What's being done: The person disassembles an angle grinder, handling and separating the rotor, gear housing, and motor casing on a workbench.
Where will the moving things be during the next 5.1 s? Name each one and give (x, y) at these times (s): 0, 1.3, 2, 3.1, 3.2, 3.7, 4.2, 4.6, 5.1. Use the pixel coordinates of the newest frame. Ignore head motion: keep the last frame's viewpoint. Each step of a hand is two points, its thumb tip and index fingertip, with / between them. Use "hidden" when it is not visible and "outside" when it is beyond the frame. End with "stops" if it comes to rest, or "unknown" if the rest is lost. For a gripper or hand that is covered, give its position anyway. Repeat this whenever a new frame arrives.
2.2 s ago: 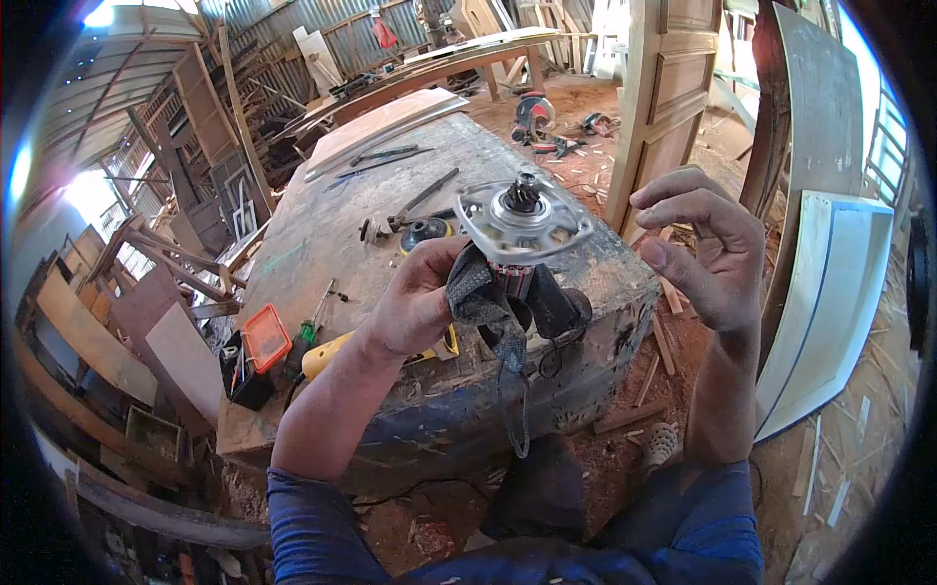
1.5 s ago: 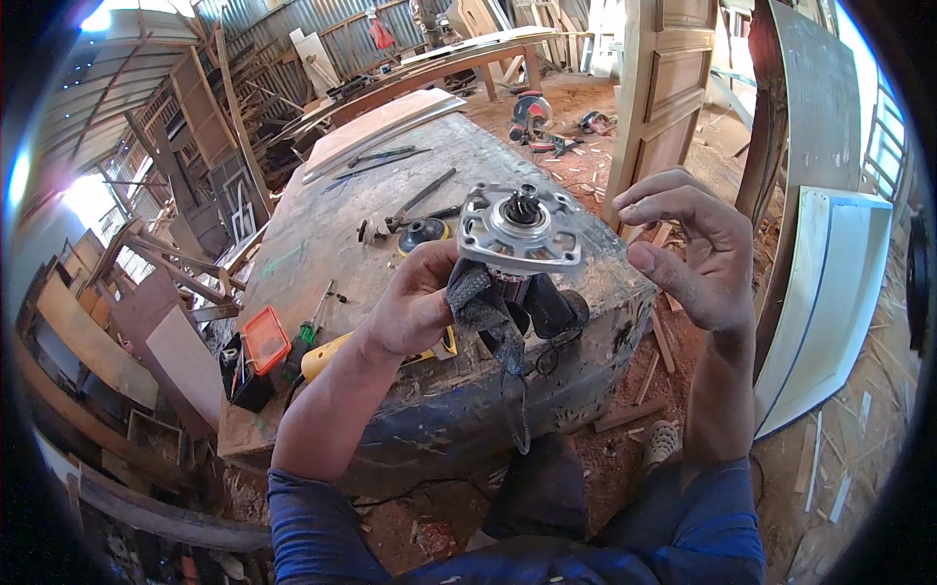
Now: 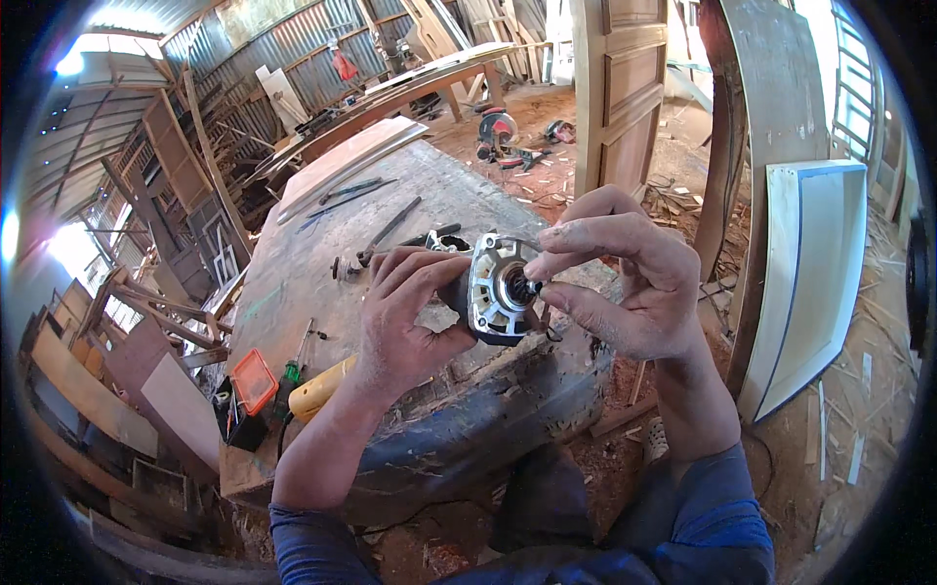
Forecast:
grinder rotor with metal bearing plate: (495, 288) (501, 300) (495, 289) (520, 315) (517, 310) (511, 294) (224, 188) (189, 227) (205, 209)
black cloth with straps: (457, 297) (457, 304) (464, 326) (478, 326) (474, 322) (472, 322) (270, 192) (216, 207) (244, 204)
left hand: (476, 322)/(465, 262) (487, 328)/(471, 267) (480, 322)/(463, 262) (482, 342)/(492, 278) (480, 340)/(488, 276) (473, 334)/(479, 275) (276, 210)/(263, 192) (210, 218)/(213, 215) (239, 209)/(240, 200)
right hand: (551, 294)/(541, 234) (580, 256)/(585, 190) (593, 268)/(557, 161) (648, 305)/(524, 191) (656, 299)/(528, 184) (698, 193)/(586, 178) (581, 201)/(553, 174) (505, 249)/(498, 206) (474, 264)/(435, 221)

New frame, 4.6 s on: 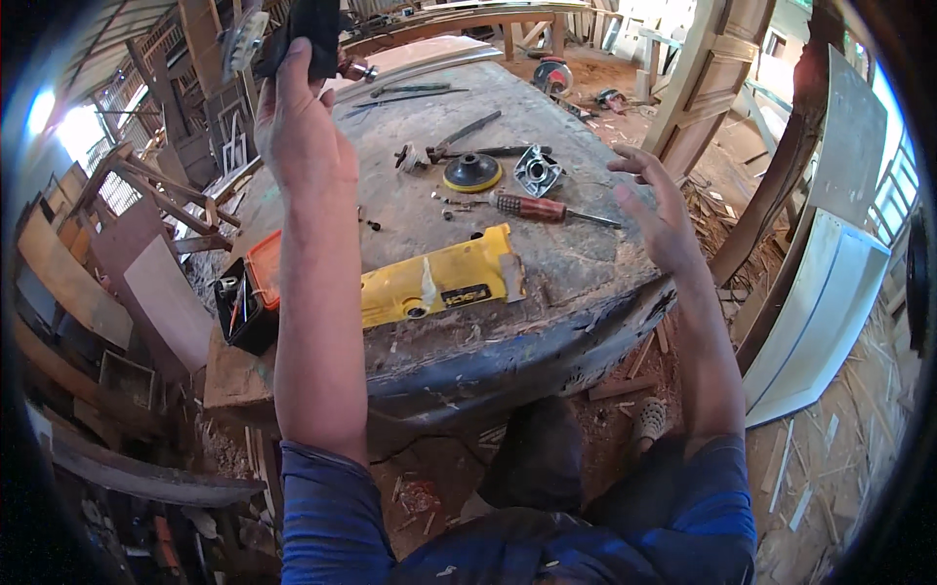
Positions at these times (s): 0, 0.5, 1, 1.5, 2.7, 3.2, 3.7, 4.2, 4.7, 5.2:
grinder rotor with metal bearing plate: (266, 48) (291, 33) (404, 18) (524, 90) (546, 185) (527, 195) (527, 219) (602, 207) stops
black cloth with straps: (310, 37) (352, 39) (458, 45) (494, 124) (514, 210) (502, 227) (495, 224) (561, 201) stops
silver metal gear housing: (537, 171) (541, 170) (644, 163) (685, 254) (655, 238) (666, 236) (681, 234) (672, 231) (666, 243) (655, 228)
left hand: (299, 45)/(297, 48) (350, 40)/(345, 37) (440, 50)/(433, 40) (467, 133)/(465, 86) (486, 216)/(491, 179) (474, 229)/(480, 196) (466, 237)/(484, 204) (538, 204)/(554, 147) (627, 282)/(640, 188) (631, 272)/(632, 179)
right hand: (622, 186)/(619, 144) (563, 193)/(531, 138) (637, 200)/(656, 117) (669, 274)/(689, 213) (636, 257)/(664, 198) (642, 253)/(681, 193) (652, 260)/(697, 197) (655, 262)/(686, 198) (647, 272)/(667, 205) (645, 275)/(666, 203)

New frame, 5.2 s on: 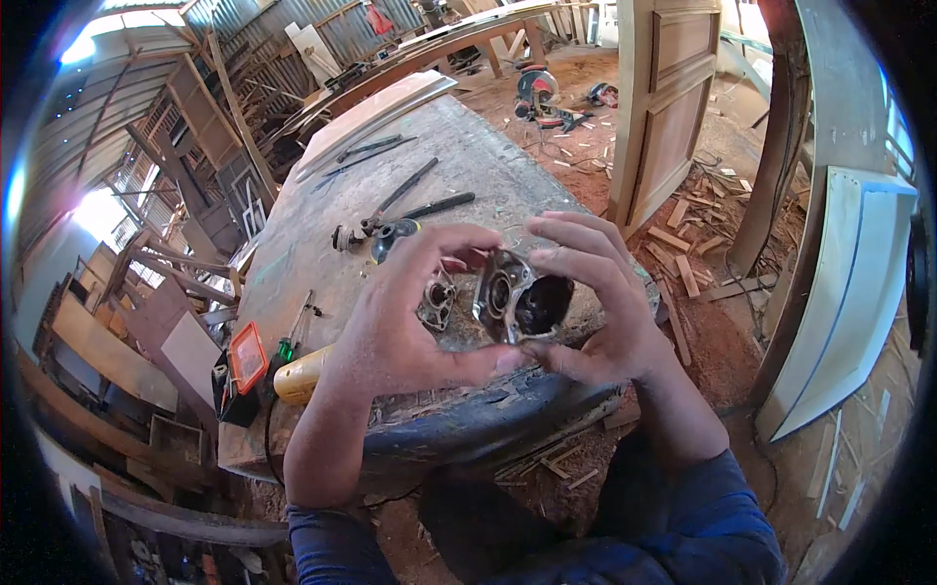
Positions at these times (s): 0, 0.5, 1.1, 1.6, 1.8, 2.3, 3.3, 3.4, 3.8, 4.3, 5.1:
black cloth with straps: (387, 299) (387, 299) (387, 299) (387, 299) (387, 299) (372, 285) (466, 371) (472, 370) (506, 364) (496, 361) (405, 468)
silver metal gear housing: (524, 297) (481, 250) (490, 261) (502, 312) (493, 314) (493, 314) (501, 317) (499, 316) (521, 319) (514, 329) (437, 397)
left hand: (505, 352)/(489, 239) (461, 313)/(413, 199) (467, 323)/(426, 206) (480, 334)/(462, 260) (393, 273)/(385, 241) (364, 267)/(359, 255) (427, 344)/(418, 332) (434, 340)/(426, 318) (486, 372)/(470, 298) (498, 378)/(471, 303) (469, 412)/(366, 409)
right hand: (542, 345)/(533, 261) (595, 263)/(607, 258) (562, 278)/(578, 256) (568, 272)/(578, 251) (560, 275)/(572, 255) (556, 278)/(568, 267) (517, 342)/(520, 283) (520, 343)/(519, 285) (552, 338)/(533, 289) (593, 295)/(594, 234) (570, 269)/(581, 233)

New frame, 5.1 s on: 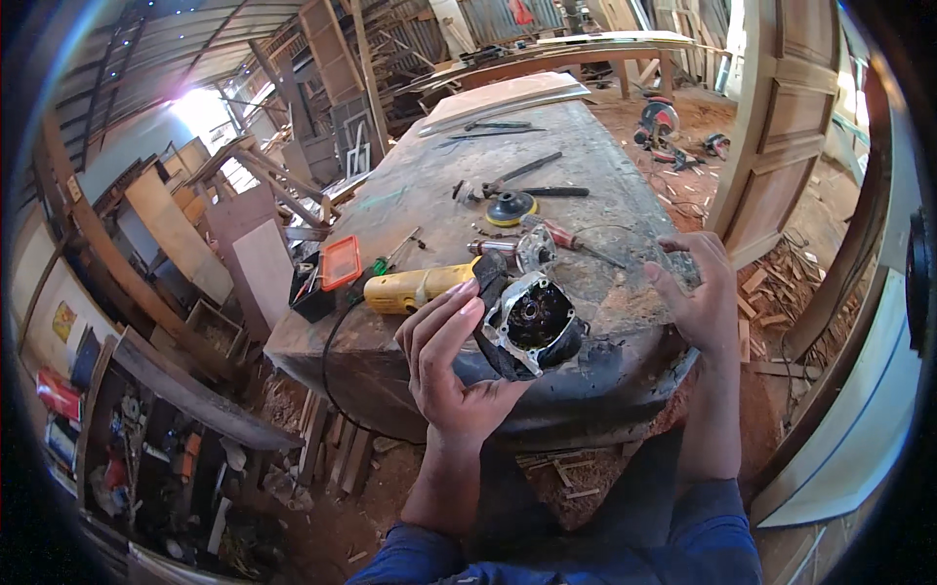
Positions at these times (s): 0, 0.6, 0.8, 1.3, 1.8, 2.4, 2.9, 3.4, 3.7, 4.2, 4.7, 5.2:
black cloth with straps: (505, 344) (387, 317) (358, 331) (339, 348) (327, 346) (316, 332) (311, 332) (318, 331) (333, 325) (343, 323) (334, 324) (347, 323)
silver metal gear housing: (531, 317) (366, 297) (341, 306) (334, 318) (325, 315) (306, 311) (301, 310) (303, 308) (315, 301) (325, 300) (314, 302) (327, 299)
yellow grinder motor casing: (420, 288) (420, 288) (420, 288) (420, 288) (414, 298) (372, 333) (370, 332) (375, 327) (386, 319) (404, 312) (409, 299) (409, 299)
left hand: (545, 346)/(473, 306) (368, 340)/(350, 304) (337, 350)/(336, 308) (323, 363)/(327, 310) (315, 355)/(314, 313) (304, 349)/(313, 313) (308, 344)/(314, 307) (311, 348)/(314, 313) (320, 343)/(319, 313) (329, 338)/(330, 312) (319, 341)/(316, 313) (332, 335)/(329, 313)
right hand: (654, 269)/(670, 244) (644, 271)/(674, 242) (646, 269)/(676, 241) (579, 278)/(605, 233) (489, 315)/(472, 244) (398, 374)/(366, 301) (389, 371)/(363, 296) (400, 360)/(373, 288) (446, 342)/(410, 278) (467, 334)/(438, 271) (464, 317)/(463, 251) (526, 279)/(558, 217)

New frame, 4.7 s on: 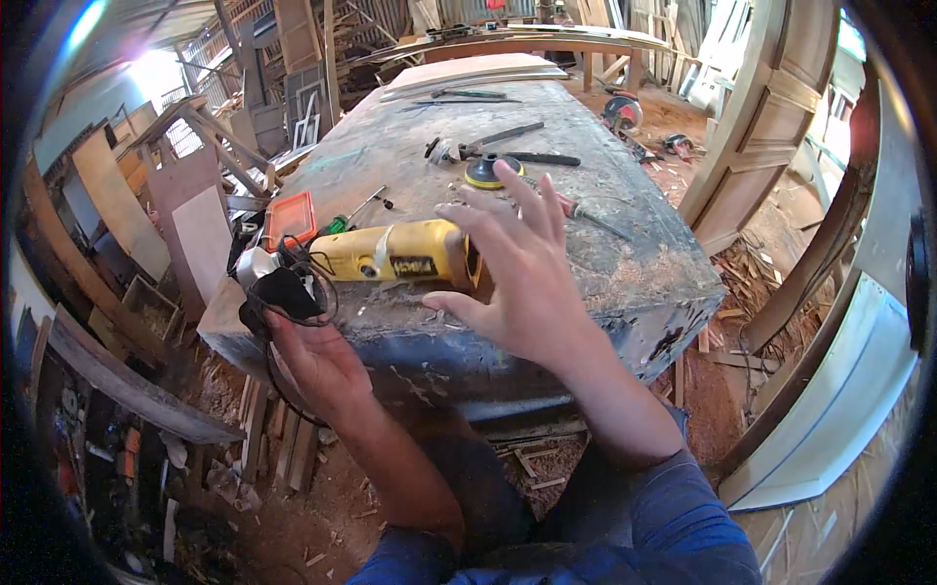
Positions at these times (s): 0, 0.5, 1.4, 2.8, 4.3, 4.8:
grinder rotor with metal bearing plate: (499, 214) (503, 213) (577, 234) (543, 230) (576, 230) (576, 230)
black cloth with straps: (283, 295) (301, 292) (338, 286) (382, 290) stops
silver metal gear housing: (258, 268) (274, 262) (300, 269) (336, 258) (337, 254) (329, 255)
left hand: (263, 317)/(260, 282) (281, 309)/(275, 282) (313, 299)/(287, 275) (371, 297)/(304, 262) (373, 297)/(308, 259) (358, 294)/(300, 263)
right hand: (451, 286)/(461, 203) (522, 245)/(556, 181) (626, 250)/(634, 190) (548, 247)/(531, 230) (572, 182)/(550, 189) (579, 166)/(566, 162)

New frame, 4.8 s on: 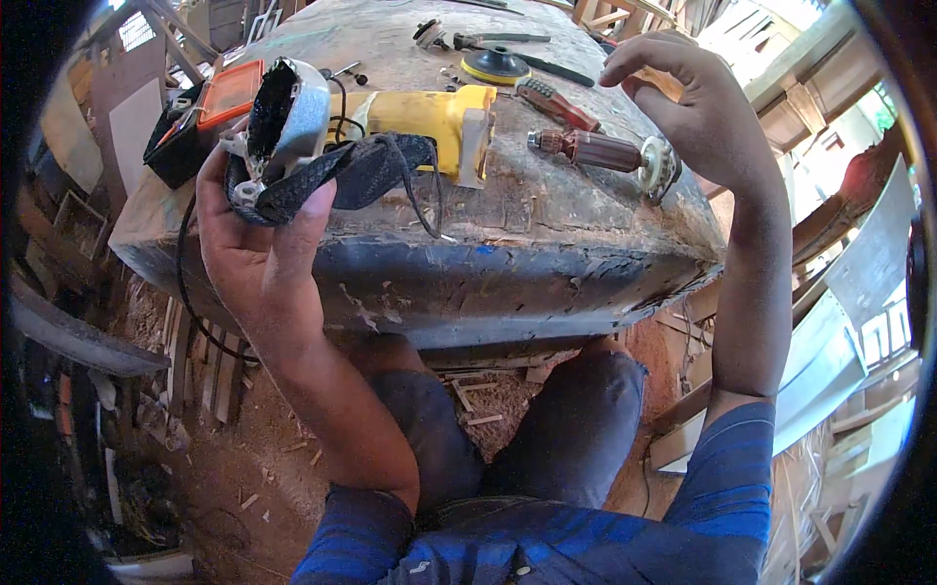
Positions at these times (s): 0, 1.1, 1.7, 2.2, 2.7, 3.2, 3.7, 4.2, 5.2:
grinder rotor with metal bearing plate: (608, 154) (592, 146) (588, 147) (605, 162) (587, 147) (592, 140) (583, 133) (605, 142) (605, 142)
left hand: (321, 179)/(240, 133) (330, 184)/(244, 132) (330, 185)/(244, 132) (333, 179)/(245, 128) (332, 181)/(247, 125) (326, 178)/(245, 125) (307, 177)/(253, 119) (311, 179)/(237, 131) (286, 180)/(228, 139)
right hand: (633, 85)/(618, 75) (592, 164)/(550, 116) (584, 159)/(545, 128) (584, 131)/(572, 110) (588, 169)/(537, 128) (614, 134)/(607, 136) (588, 110)/(565, 91) (617, 101)/(602, 76) (685, 170)/(680, 151)

